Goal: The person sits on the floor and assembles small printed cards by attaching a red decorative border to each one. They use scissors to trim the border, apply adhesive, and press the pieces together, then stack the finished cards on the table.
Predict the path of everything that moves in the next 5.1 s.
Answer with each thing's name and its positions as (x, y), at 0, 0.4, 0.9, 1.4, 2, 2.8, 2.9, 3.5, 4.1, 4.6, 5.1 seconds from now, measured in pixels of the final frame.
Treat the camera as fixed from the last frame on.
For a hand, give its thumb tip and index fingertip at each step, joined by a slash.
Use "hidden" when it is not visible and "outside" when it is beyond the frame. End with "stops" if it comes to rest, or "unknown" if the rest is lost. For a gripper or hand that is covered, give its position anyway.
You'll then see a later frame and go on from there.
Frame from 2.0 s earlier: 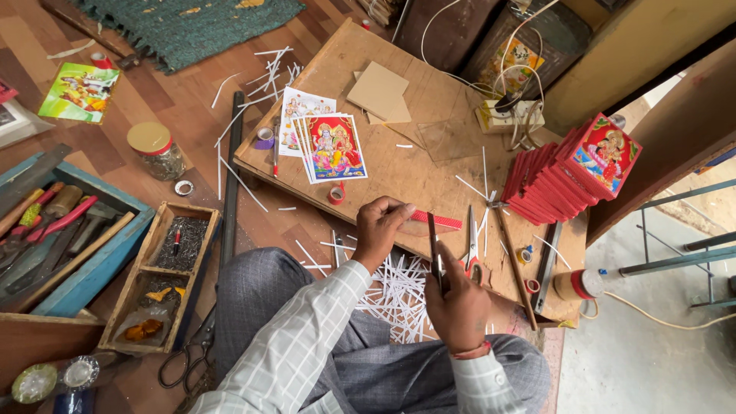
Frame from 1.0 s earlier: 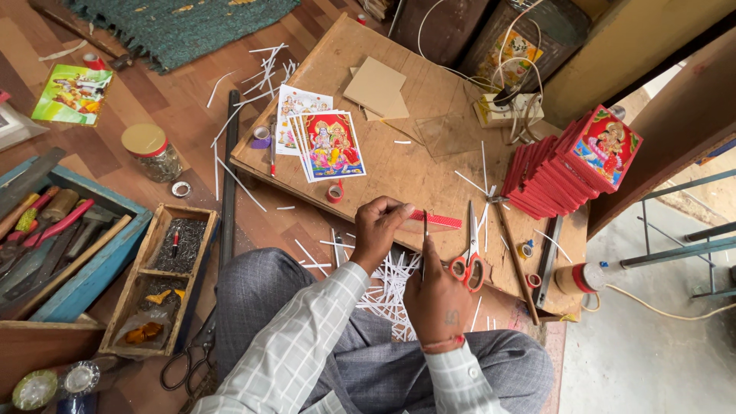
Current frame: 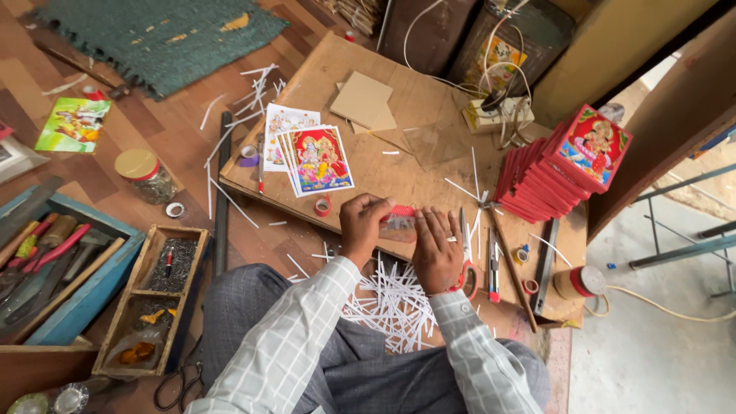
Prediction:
red-bordered deity picture: (403, 224) (405, 220) (406, 221) (403, 222) (406, 225) (407, 220) (408, 221) (402, 224) (396, 223) (402, 224) (403, 242)
left hand: (390, 199)/(389, 208) (395, 217)/(405, 200) (401, 215)/(393, 206) (400, 216)/(392, 208) (394, 213)/(398, 205) (391, 218)/(406, 203) (391, 219)/(409, 202) (395, 219)/(401, 194) (395, 220)/(396, 197) (394, 225)/(403, 213) (404, 202)/(399, 210)
right hand: (424, 230)/(419, 215) (419, 215)/(421, 207) (422, 219)/(428, 211) (421, 207)/(434, 202) (422, 224)/(430, 221) (367, 270)/(387, 264) (368, 274)/(390, 265) (404, 233)/(407, 215) (407, 222)/(406, 212) (414, 224)/(421, 219) (433, 221)/(439, 209)

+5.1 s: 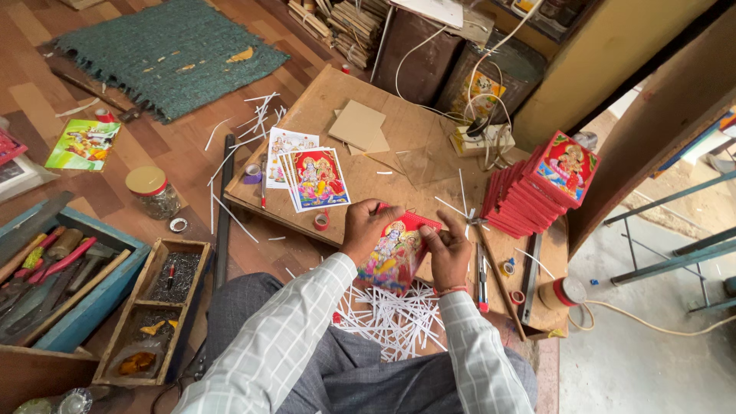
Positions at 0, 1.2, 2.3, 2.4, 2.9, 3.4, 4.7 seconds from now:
red-bordered deity picture: (398, 250) (413, 319) (428, 255) (447, 257) (575, 181) (573, 164) (567, 166)
left hand: (399, 212)/(394, 220) (416, 299)/(414, 284) (400, 295)/(407, 298) (422, 292)/(427, 295) (571, 191)/(568, 196) (579, 168)/(566, 175) (295, 173)/(288, 171)
right hand: (426, 230)/(431, 220) (452, 293)/(441, 300) (471, 309)/(468, 309) (494, 311)/(486, 306) (542, 309)/(524, 302) (523, 299)/(511, 294) (417, 248)/(415, 247)

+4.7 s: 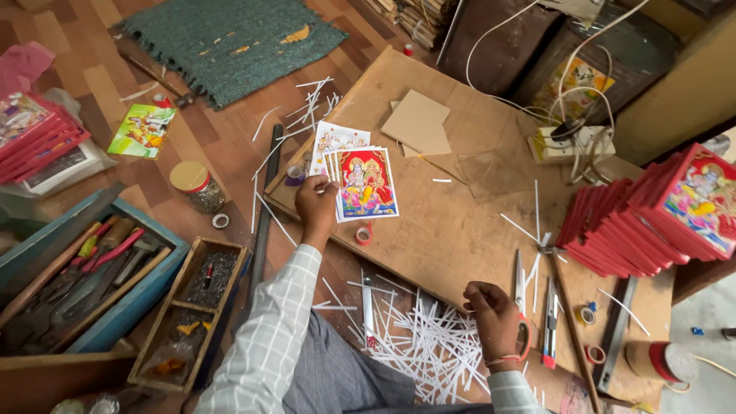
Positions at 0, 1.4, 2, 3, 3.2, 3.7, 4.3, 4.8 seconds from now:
tan backing board: (415, 121) (437, 125) (429, 263) (429, 276) stops
white-edged deity print: (367, 183) (367, 183) (367, 183) (405, 162) (450, 207) (321, 168) (262, 140) (441, 224)
white-edged deity print: hidden hidden hidden (329, 174) (329, 174) (329, 174) (319, 158) (394, 245)
left hand: (336, 184)/(328, 181) (298, 160)/(299, 157) (314, 178)/(313, 173) (332, 179)/(330, 178) (367, 206)/(367, 204) (310, 187)/(308, 183) (255, 162)/(255, 161) (408, 233)/(403, 229)
right hand: (472, 290)/(470, 287) (467, 135)/(470, 132) (422, 212)/(428, 204) (409, 149)/(416, 148) (460, 185)/(468, 188) (386, 162)/(396, 159) (368, 138)/(374, 135) (488, 209)/(480, 214)

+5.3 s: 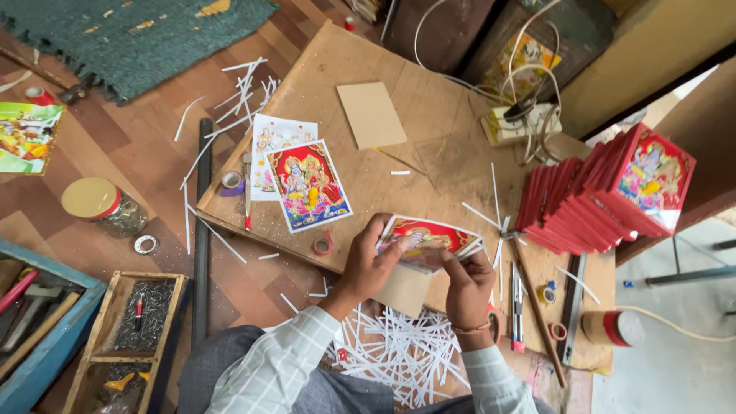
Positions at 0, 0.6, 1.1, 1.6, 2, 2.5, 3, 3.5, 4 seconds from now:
white-edged deity print: (428, 241) (425, 251) (426, 250) (420, 264) (426, 271) (396, 249) (365, 282) (382, 293) (407, 269)
left hand: (401, 245)/(396, 230) (407, 255)/(408, 240) (406, 259)/(407, 254) (415, 271)/(411, 277) (415, 282)/(424, 278) (391, 266)/(395, 269) (364, 297)/(369, 306) (379, 306)/(382, 303) (383, 288)/(388, 297)
right hand: (444, 256)/(447, 246) (427, 265)/(425, 256) (427, 268)/(425, 260) (427, 275)/(423, 261) (434, 278)/(431, 266) (469, 322)/(486, 320) (443, 297)/(460, 299) (449, 314)/(444, 304) (448, 304)/(444, 299)

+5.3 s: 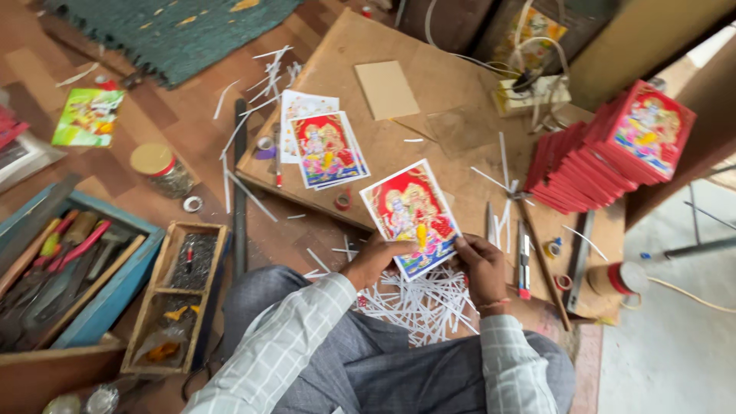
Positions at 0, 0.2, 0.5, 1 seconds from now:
orange-handled scissors: (491, 230) (489, 251) (488, 252) (457, 273)
white-edged deity print: (413, 220) (398, 209) (384, 200) (380, 184)
left hand: (415, 244)/(416, 241) (408, 236)/(407, 238) (398, 225)/(400, 230) (393, 211)/(398, 209)
right hand: (464, 240)/(458, 238) (482, 256)/(491, 254) (477, 272)/(500, 265) (452, 277)/(437, 276)

